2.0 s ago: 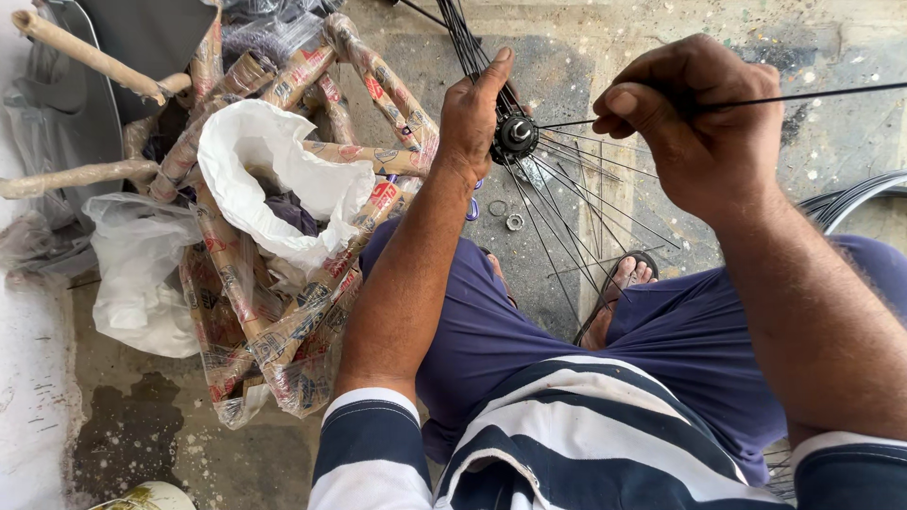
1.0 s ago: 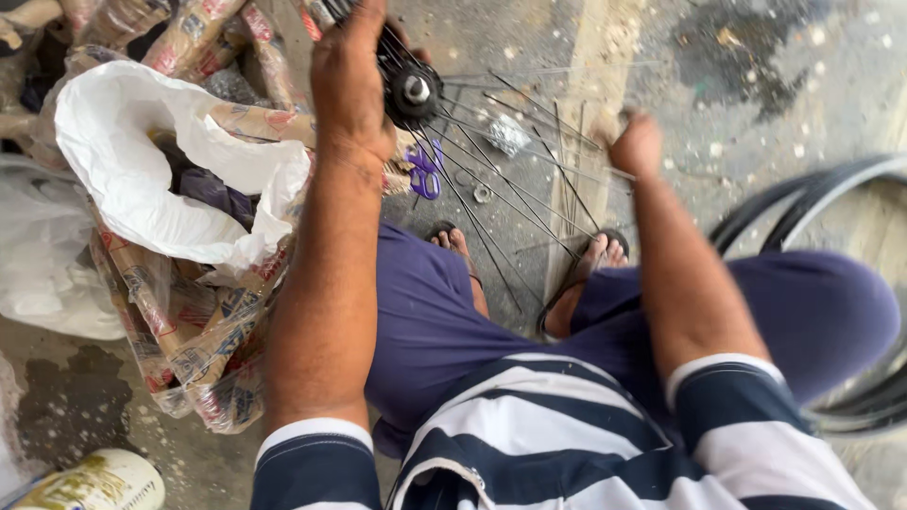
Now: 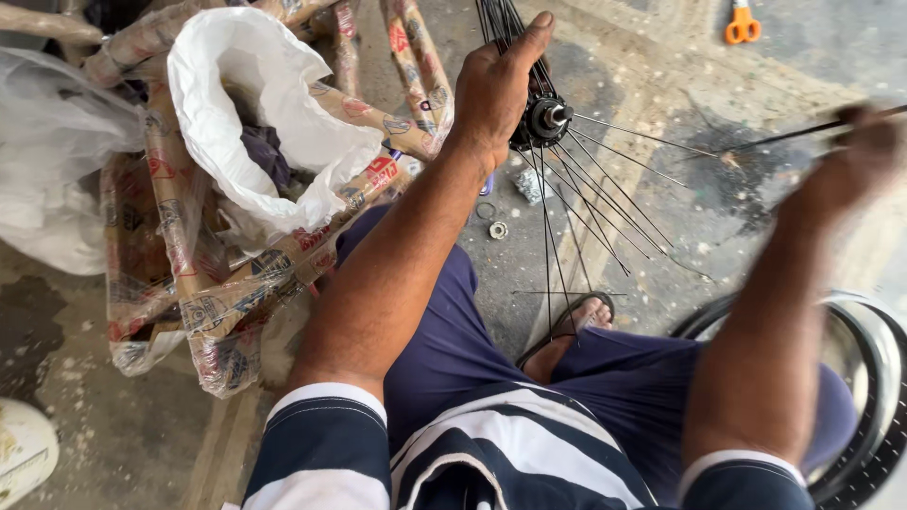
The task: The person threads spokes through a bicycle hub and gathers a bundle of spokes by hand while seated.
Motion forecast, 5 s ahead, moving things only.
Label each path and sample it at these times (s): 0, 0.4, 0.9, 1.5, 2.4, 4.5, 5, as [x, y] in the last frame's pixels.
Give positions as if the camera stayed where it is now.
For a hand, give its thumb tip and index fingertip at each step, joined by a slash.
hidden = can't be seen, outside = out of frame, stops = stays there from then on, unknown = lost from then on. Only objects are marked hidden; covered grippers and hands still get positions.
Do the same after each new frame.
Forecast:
black bicycle hub with spokes: [544, 119] [567, 135] [566, 129] [568, 126] [567, 126] [574, 95] [606, 97]
small bunch of black spokes: [836, 125] [837, 158] [831, 139] [763, 129] [610, 158] hidden hidden
left hand: [538, 25]/[548, 65] [568, 47]/[575, 78] [569, 38]/[576, 78] [565, 40]/[576, 57] [567, 39]/[557, 90] [526, 32]/[540, 54] [572, 17]/[588, 48]
right hand: [871, 113]/[847, 112] [898, 168]/[880, 155] outside/[883, 129] [744, 128]/[741, 126] [626, 144]/[629, 139] [571, 242]/[575, 234] [818, 186]/[849, 170]

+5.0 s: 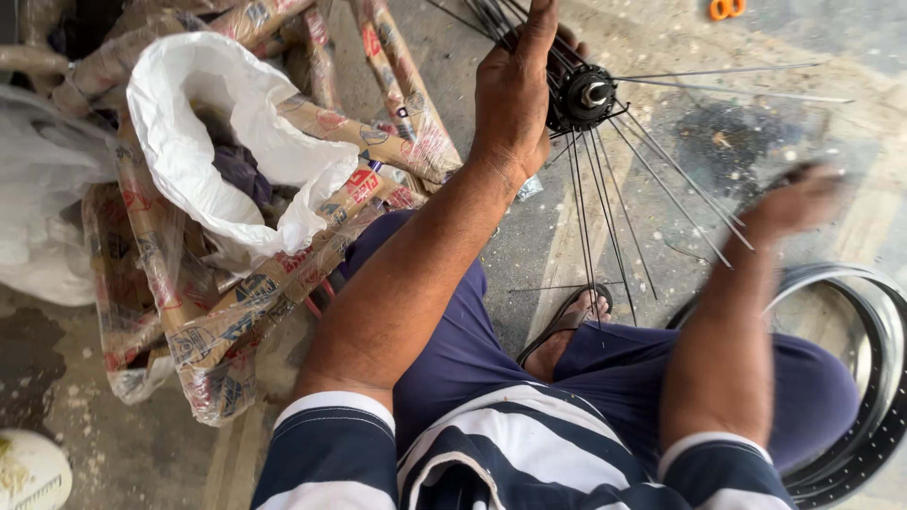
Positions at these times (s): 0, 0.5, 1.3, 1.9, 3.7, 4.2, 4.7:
black bicycle hub with spokes: [584, 95] [597, 108] [606, 105] [607, 104] hidden [530, 87] [568, 109]
pair of black spokes: [808, 177] [805, 207] [769, 182] [767, 172] hidden hidden hidden
single black spoke: [563, 286] [563, 286] [563, 286] [563, 286] [563, 286] [553, 260] [589, 250]
left hand: [543, 15]/[562, 45] [554, 22]/[555, 80] [566, 25]/[551, 89] [566, 18]/[563, 78] unknown
right hand: [812, 164]/[843, 146] [781, 199]/[804, 183] [694, 160]/[702, 149] [677, 148]/[680, 134] [551, 288]/[539, 266] [546, 264]/[541, 253] unknown

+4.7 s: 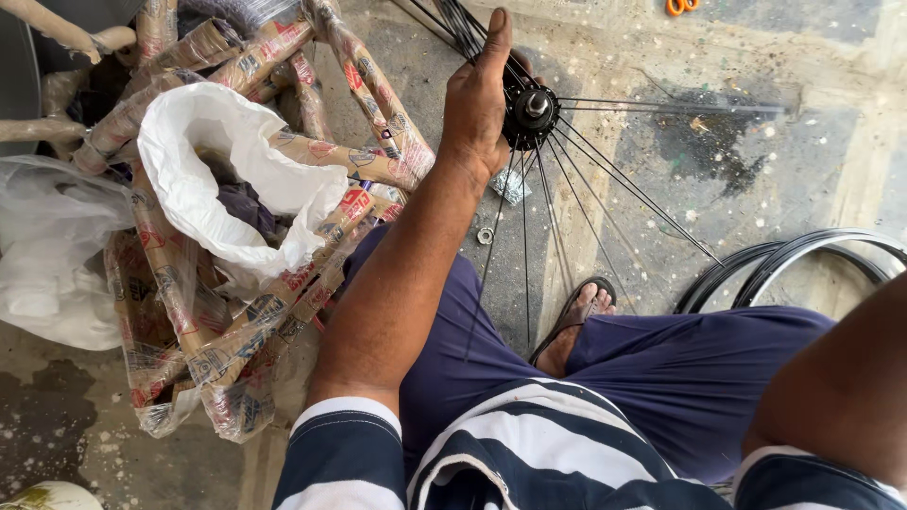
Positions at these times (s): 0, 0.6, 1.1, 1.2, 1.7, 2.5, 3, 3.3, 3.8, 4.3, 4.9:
black bicycle hub with spokes: [531, 109] [539, 125] [523, 108] [510, 106] [505, 127] [490, 105] [478, 101] [458, 96] [469, 97] [481, 101] [510, 107]
single black spoke: [576, 239] [707, 141] [688, 122] [689, 105] hidden hidden hidden hidden hidden hidden hidden
single black spoke: hidden hidden hidden hidden hidden hidden hidden hidden hidden [801, 84] [743, 27]
left hand: [497, 23]/[520, 66] [518, 37]/[535, 80] [495, 36]/[518, 58] [477, 40]/[505, 55] [474, 23]/[504, 69] [442, 13]/[475, 59] [413, 18]/[451, 54] [383, 8]/[425, 50] [399, 13]/[438, 49] [427, 9]/[466, 54] [465, 13]/[497, 59]

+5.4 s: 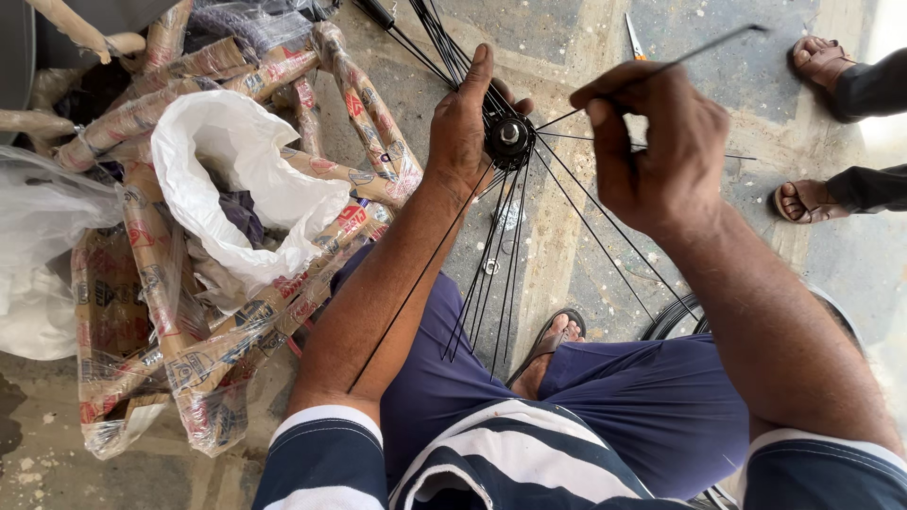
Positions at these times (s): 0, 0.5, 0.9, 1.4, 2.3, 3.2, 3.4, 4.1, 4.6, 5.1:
black bicycle hub with spokes: [507, 139] [516, 140] [596, 144] [632, 154] [594, 171] [607, 221] [629, 215] [707, 210] outside outside
single black spoke: [652, 71] [611, 130] hidden hidden hidden hidden hidden hidden hidden hidden
left hand: [478, 53]/[500, 94] [503, 60]/[517, 95] [730, 88]/[688, 110] [864, 109]/[777, 142] [821, 134]/[745, 155] [796, 195]/[740, 206] [825, 172]/[762, 186] [843, 133]/[827, 149] [850, 474]/[809, 482] outside
right hand: [599, 82]/[604, 83] [673, 145]/[679, 145] [716, 179]/[727, 169] [704, 195]/[704, 157] [664, 194]/[667, 167] [747, 191]/[826, 181] [762, 209]/[703, 147] [723, 426]/[717, 388] outside outside

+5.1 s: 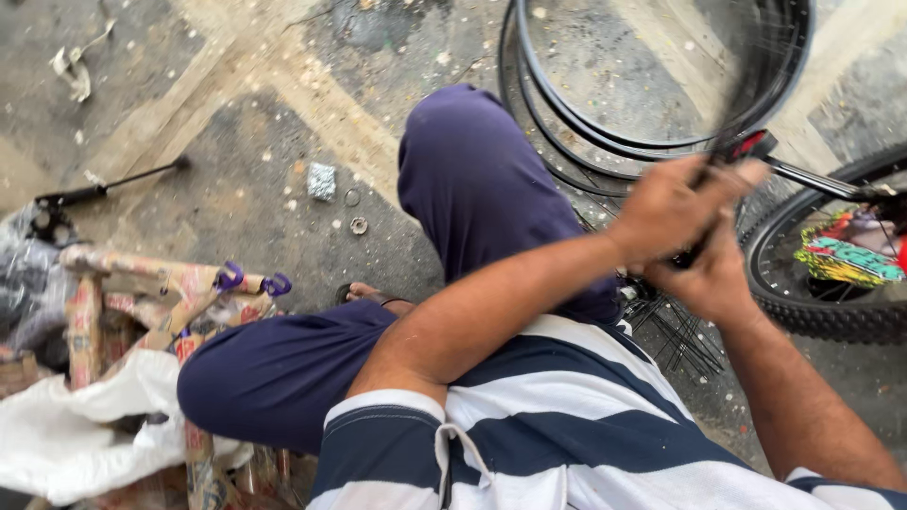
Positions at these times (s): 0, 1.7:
black bicycle hub with spokes: [692, 227] [697, 270]
right hand: [648, 267]/[697, 196] [708, 375]/[714, 382]

